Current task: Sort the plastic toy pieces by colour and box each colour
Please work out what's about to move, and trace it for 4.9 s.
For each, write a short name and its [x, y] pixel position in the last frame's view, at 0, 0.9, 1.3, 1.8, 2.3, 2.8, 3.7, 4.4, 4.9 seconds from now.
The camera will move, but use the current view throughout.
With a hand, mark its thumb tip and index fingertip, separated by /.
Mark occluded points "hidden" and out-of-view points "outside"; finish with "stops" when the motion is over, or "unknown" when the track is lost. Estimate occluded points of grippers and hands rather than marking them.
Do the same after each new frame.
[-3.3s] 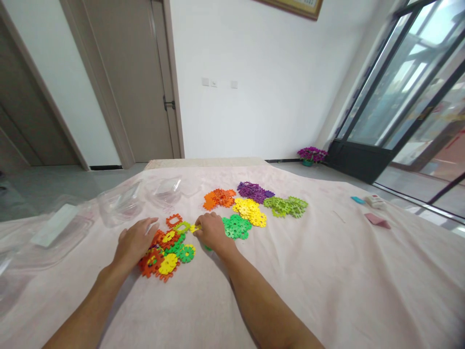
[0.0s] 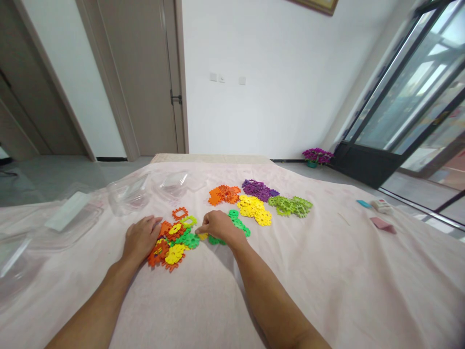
lime green ring gear: [189, 222] [189, 222] [189, 226] [231, 198] [276, 201] hidden hidden hidden hidden
yellow gear piece: [175, 229] [175, 229] [175, 229] [175, 229] [175, 229] [175, 229] [176, 234] [184, 227] [245, 201]
left hand: [159, 223]/[161, 220] [172, 228]/[177, 221] [176, 231]/[181, 224] [174, 228]/[179, 222] [174, 229]/[179, 223] [174, 227]/[178, 222] [176, 230]/[180, 224] [178, 236]/[178, 224] [174, 227]/[177, 216]
right hand: [197, 232]/[205, 230] [213, 215]/[209, 210] [196, 229]/[193, 229] [236, 200]/[234, 203] [265, 195]/[269, 196] [197, 224]/[190, 219] [176, 238]/[178, 236] [188, 223]/[185, 225] [252, 192]/[248, 191]

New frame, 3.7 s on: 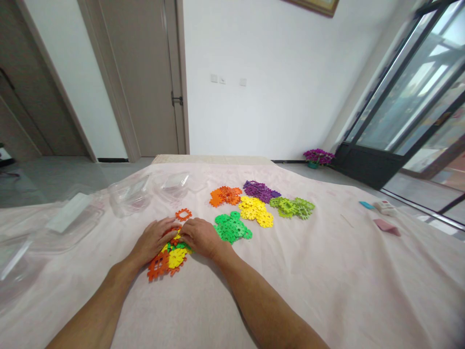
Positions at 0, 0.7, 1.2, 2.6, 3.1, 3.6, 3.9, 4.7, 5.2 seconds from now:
yellow gear piece: [177, 236] [185, 228] [247, 203] hidden hidden hidden hidden hidden hidden
orange ring gear: [184, 214] [184, 214] [184, 214] [217, 202] hidden hidden hidden hidden hidden
orange toothed piece: hidden hidden [182, 230] [183, 228] [182, 228] [214, 211] [218, 205] hidden hidden
orange gear piece: hidden hidden hidden hidden hidden [182, 233] [180, 234] [205, 208] [208, 204]
left hand: [177, 232]/[181, 226] [179, 238]/[179, 226] [175, 229]/[178, 218] [184, 238]/[185, 220] [183, 238]/[183, 219] [179, 226]/[180, 213] [173, 220]/[176, 213] [177, 223]/[180, 219] [178, 226]/[180, 220]
right hand: [177, 240]/[179, 237] [189, 224]/[186, 227] [253, 194]/[249, 192] [220, 201]/[219, 203] [189, 225]/[190, 228] [211, 205]/[218, 205] [187, 236]/[184, 225] [210, 207]/[208, 211] [191, 231]/[194, 226]

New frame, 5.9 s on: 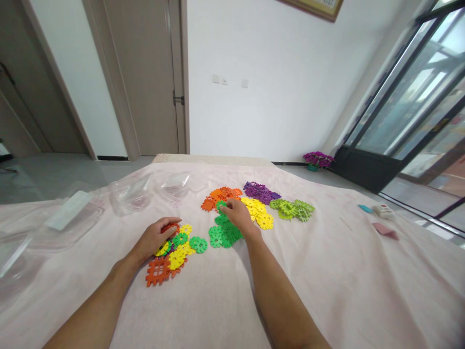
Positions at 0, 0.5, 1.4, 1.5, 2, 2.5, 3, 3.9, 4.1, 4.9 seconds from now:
green gear piece: [222, 207] [249, 209] [256, 205] [255, 204] [253, 205] [249, 211] [248, 213] [247, 210] [249, 206] [244, 222]
right hand: [222, 209]/[225, 213] [253, 203]/[251, 201] [258, 205]/[254, 206] [259, 204]/[256, 204] [256, 206]/[251, 205] [251, 216]/[249, 218] [249, 219]/[248, 219] [250, 212]/[246, 214] [253, 204]/[248, 204] [249, 217]/[243, 216]

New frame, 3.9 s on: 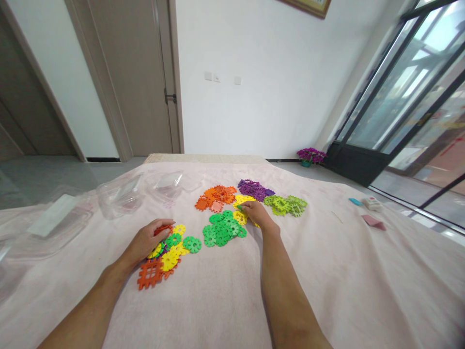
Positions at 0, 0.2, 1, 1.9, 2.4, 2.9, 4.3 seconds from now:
green gear piece: [240, 207] [243, 204] [238, 220] hidden hidden hidden hidden
green gear piece: [192, 244] [192, 244] [192, 244] [189, 243] [214, 219] hidden hidden
right hand: [244, 209]/[240, 212] [246, 202]/[242, 202] [243, 215]/[237, 214] [189, 252]/[186, 237] [218, 219]/[218, 216] [175, 244]/[172, 242] [176, 238]/[183, 228]

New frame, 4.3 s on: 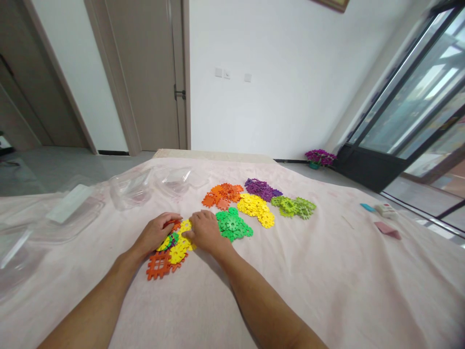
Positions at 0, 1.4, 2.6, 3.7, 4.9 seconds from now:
yellow gear piece: [189, 243] [189, 243] [196, 237] hidden hidden
left hand: [176, 224]/[182, 220] [175, 225]/[181, 221] [175, 225]/[182, 221] [166, 220]/[172, 215] [167, 222]/[173, 217]
right hand: [184, 233]/[191, 224] [224, 209]/[219, 206] [193, 242]/[198, 235] [183, 247]/[187, 238] [178, 252]/[183, 243]

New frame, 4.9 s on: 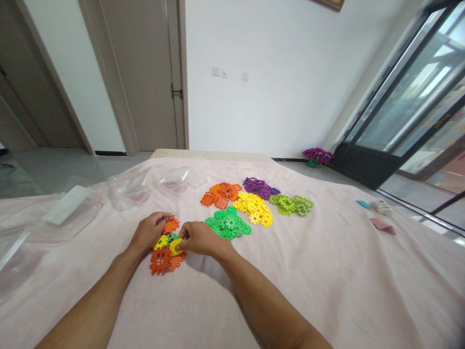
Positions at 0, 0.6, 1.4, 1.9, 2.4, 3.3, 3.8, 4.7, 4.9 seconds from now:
yellow gear piece: [177, 247] [221, 206] hidden hidden hidden hidden hidden hidden hidden
orange square lattice piece: [161, 261] [161, 261] [165, 257] [168, 253] hidden hidden hidden hidden hidden
solid orange round gear: [171, 225] [171, 225] [171, 225] [171, 225] [171, 225] [171, 225] [171, 225] [178, 230] [181, 229]
left hand: [166, 221]/[172, 217] [167, 221]/[173, 217] [166, 221]/[172, 217] [167, 221]/[172, 217] [166, 221]/[173, 216] [151, 219]/[155, 213] [152, 220]/[157, 214] [160, 228]/[173, 225] [160, 227]/[174, 222]
right hand: [177, 251]/[182, 242] [225, 205]/[224, 207] [160, 256]/[177, 244] [171, 249]/[177, 241] unknown

